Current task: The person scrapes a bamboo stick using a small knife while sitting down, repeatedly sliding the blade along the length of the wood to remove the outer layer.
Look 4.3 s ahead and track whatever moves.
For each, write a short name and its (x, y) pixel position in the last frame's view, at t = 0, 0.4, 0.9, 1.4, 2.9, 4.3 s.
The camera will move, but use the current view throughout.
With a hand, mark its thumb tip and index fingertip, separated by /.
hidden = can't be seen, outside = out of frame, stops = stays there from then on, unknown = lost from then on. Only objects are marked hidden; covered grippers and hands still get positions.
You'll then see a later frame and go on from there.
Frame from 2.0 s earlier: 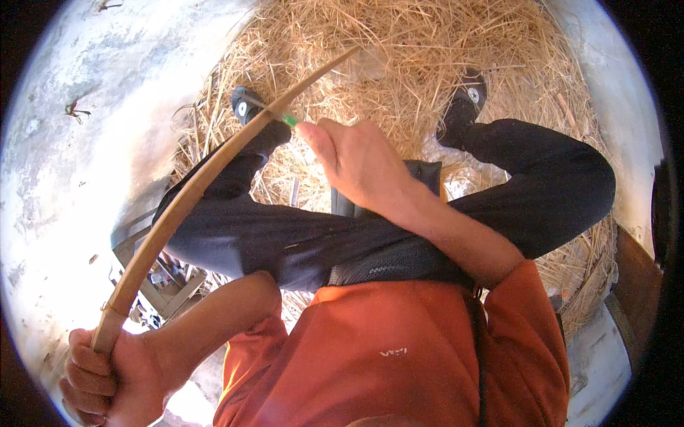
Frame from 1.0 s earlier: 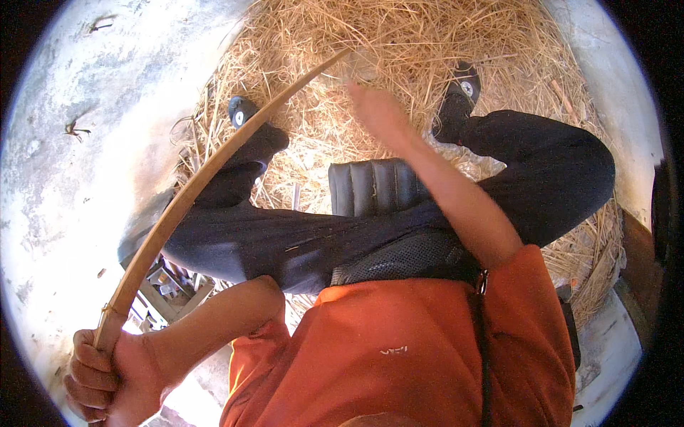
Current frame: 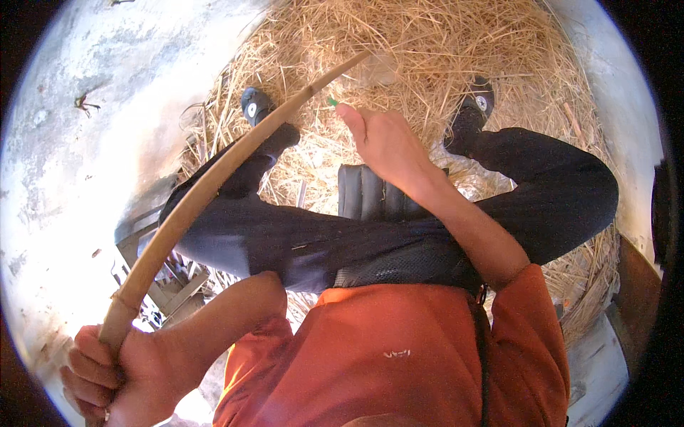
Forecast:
small green-handled knife: (332, 102) (313, 108) (340, 93) (311, 127) (341, 100) (323, 109)
long smooth bamboo strip: (207, 188) (206, 183) (204, 187) (211, 201) (218, 196) (156, 310)
right hand: (339, 113)/(354, 132) (332, 113)/(353, 133) (348, 103)/(368, 130) (325, 133)/(347, 150) (351, 109)/(367, 129) (333, 122)/(347, 132)

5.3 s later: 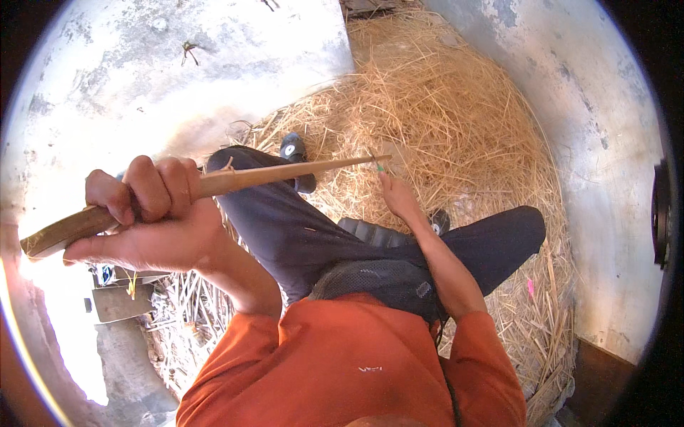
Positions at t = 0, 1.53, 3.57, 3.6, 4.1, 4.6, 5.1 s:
small green-handled knife: (381, 168) (404, 140) (438, 165) (438, 165) (446, 172) stops
long smooth bamboo strip: (248, 178) (257, 147) (116, 227) (123, 233) hidden hidden hidden
left hand: (73, 268)/(125, 216) (53, 198)/(116, 152) (73, 187)/(67, 188) (91, 187)/(80, 187) (252, 244)/(243, 240) (241, 256)/(232, 258) (240, 254)/(232, 252)
right hand: (380, 174)/(382, 184) (406, 149)/(401, 157) (439, 169)/(439, 190) (440, 169)/(439, 191) (444, 177)/(446, 196) stops

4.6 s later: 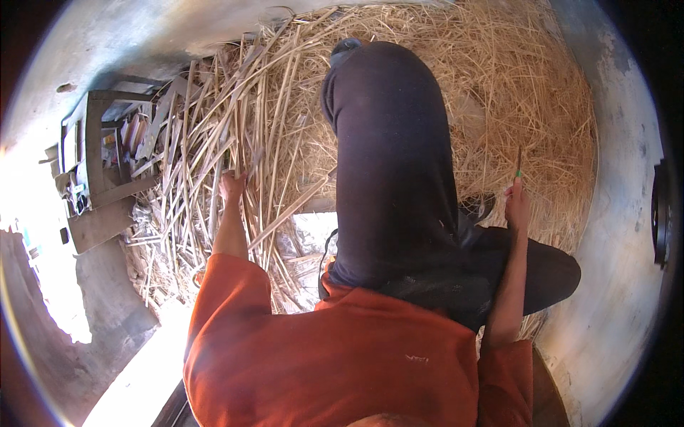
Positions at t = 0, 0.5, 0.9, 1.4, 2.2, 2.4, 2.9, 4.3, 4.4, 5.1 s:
small green-handled knife: (518, 174) (517, 170) (519, 167) (515, 163) (514, 162) (512, 162) (541, 145) (529, 117) (529, 117) (532, 104)
long narrow bamboo strip: hidden hidden hidden (201, 262) (205, 194) (213, 192) (59, 172) (448, 24) (516, 51) (537, 43)
short brown bamboo piece: hidden hidden (215, 166) (197, 244) (196, 206) (198, 207) hidden hidden hidden hidden
left hand: (247, 174)/(234, 174) (249, 176)/(237, 170) (232, 196)/(229, 188) (211, 249)/(203, 232) (213, 202)/(201, 187) (219, 202)/(202, 180) (71, 161)/(73, 143) unknown
right hand: (517, 179)/(508, 196) (519, 177)/(509, 195) (518, 174)/(510, 190) (515, 170)/(506, 185) (515, 168)/(507, 185) (513, 168)/(506, 186) (532, 154)/(519, 157) (515, 99)/(527, 95) (516, 100)/(527, 96) (519, 107)/(529, 95)

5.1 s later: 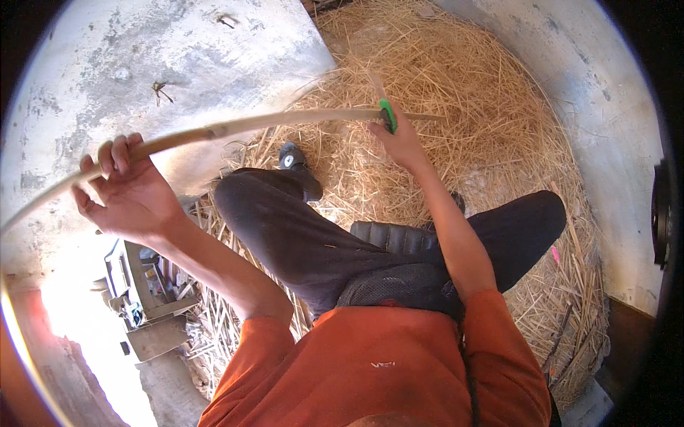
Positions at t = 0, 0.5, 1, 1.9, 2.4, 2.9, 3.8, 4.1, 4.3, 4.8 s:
small green-handled knife: (386, 109) (373, 110) (386, 138) (340, 225) (335, 222) (321, 225) (355, 175) (353, 160) (363, 160) (359, 222)
long narrow bamboo strip: (256, 122) (243, 199) (271, 188) (250, 248) (275, 241) (243, 264) (218, 292) (180, 322) (181, 322) (182, 327)
right hand: (373, 122)/(383, 104) (367, 122)/(367, 112) (381, 152)/(381, 154) (344, 239)/(349, 240) (335, 239)/(349, 235) (320, 247)/(346, 243) (358, 196)/(374, 198) (352, 182)/(369, 181) (378, 173)/(389, 173) (359, 247)/(362, 223)

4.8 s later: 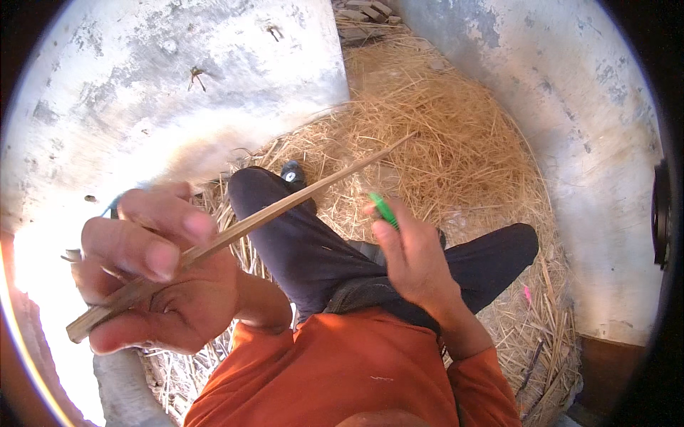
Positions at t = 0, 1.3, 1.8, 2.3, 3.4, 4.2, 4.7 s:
small green-handled knife: (381, 205) (351, 225) (393, 177) (373, 185) (359, 209) (359, 211) (375, 193)
long narrow bamboo strip: (283, 205) (304, 222) (306, 225) (292, 214) (306, 214) (299, 219) (296, 223)
left hand: (95, 330)/(114, 279) (132, 357)/(144, 295) (139, 363)/(152, 313) (119, 353)/(125, 290) (132, 371)/(151, 324) (130, 353)/(129, 287) (139, 370)/(131, 305)
right hand: (381, 221)/(380, 210) (354, 232)/(365, 229) (387, 193)/(394, 196) (370, 200)/(379, 202) (360, 231)/(361, 206) (362, 224)/(369, 222) (373, 209)/(379, 211)

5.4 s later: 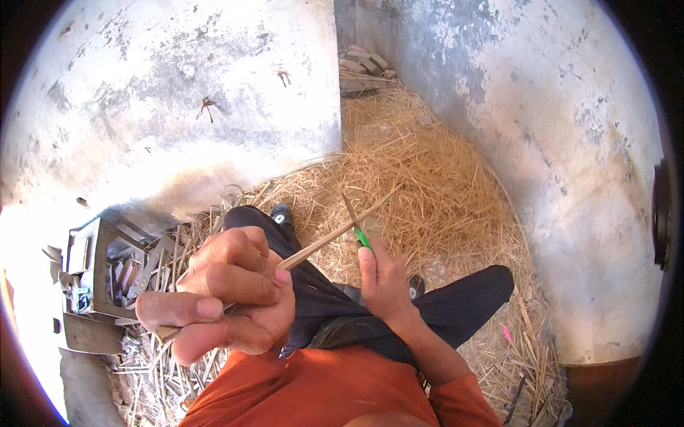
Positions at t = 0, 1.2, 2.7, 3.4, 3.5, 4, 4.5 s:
small green-handled knife: (360, 235) (365, 226) (367, 232) (352, 258) (340, 264) (349, 260) (354, 245)
long narrow bamboo strip: (310, 250) (304, 241) (302, 237) (317, 253) (315, 249) (312, 249) (311, 240)
left hand: (174, 361)/(203, 306) (151, 342)/(166, 288) (142, 338)/(174, 285) (161, 354)/(196, 308) (154, 361)/(194, 313) (155, 365)/(196, 307) (163, 289)/(209, 300)
right hand: (366, 246)/(367, 246) (363, 243)/(367, 243) (367, 246)/(372, 249) (347, 277)/(358, 278) (346, 281)/(354, 283) (349, 274)/(360, 277) (352, 257)/(360, 259)

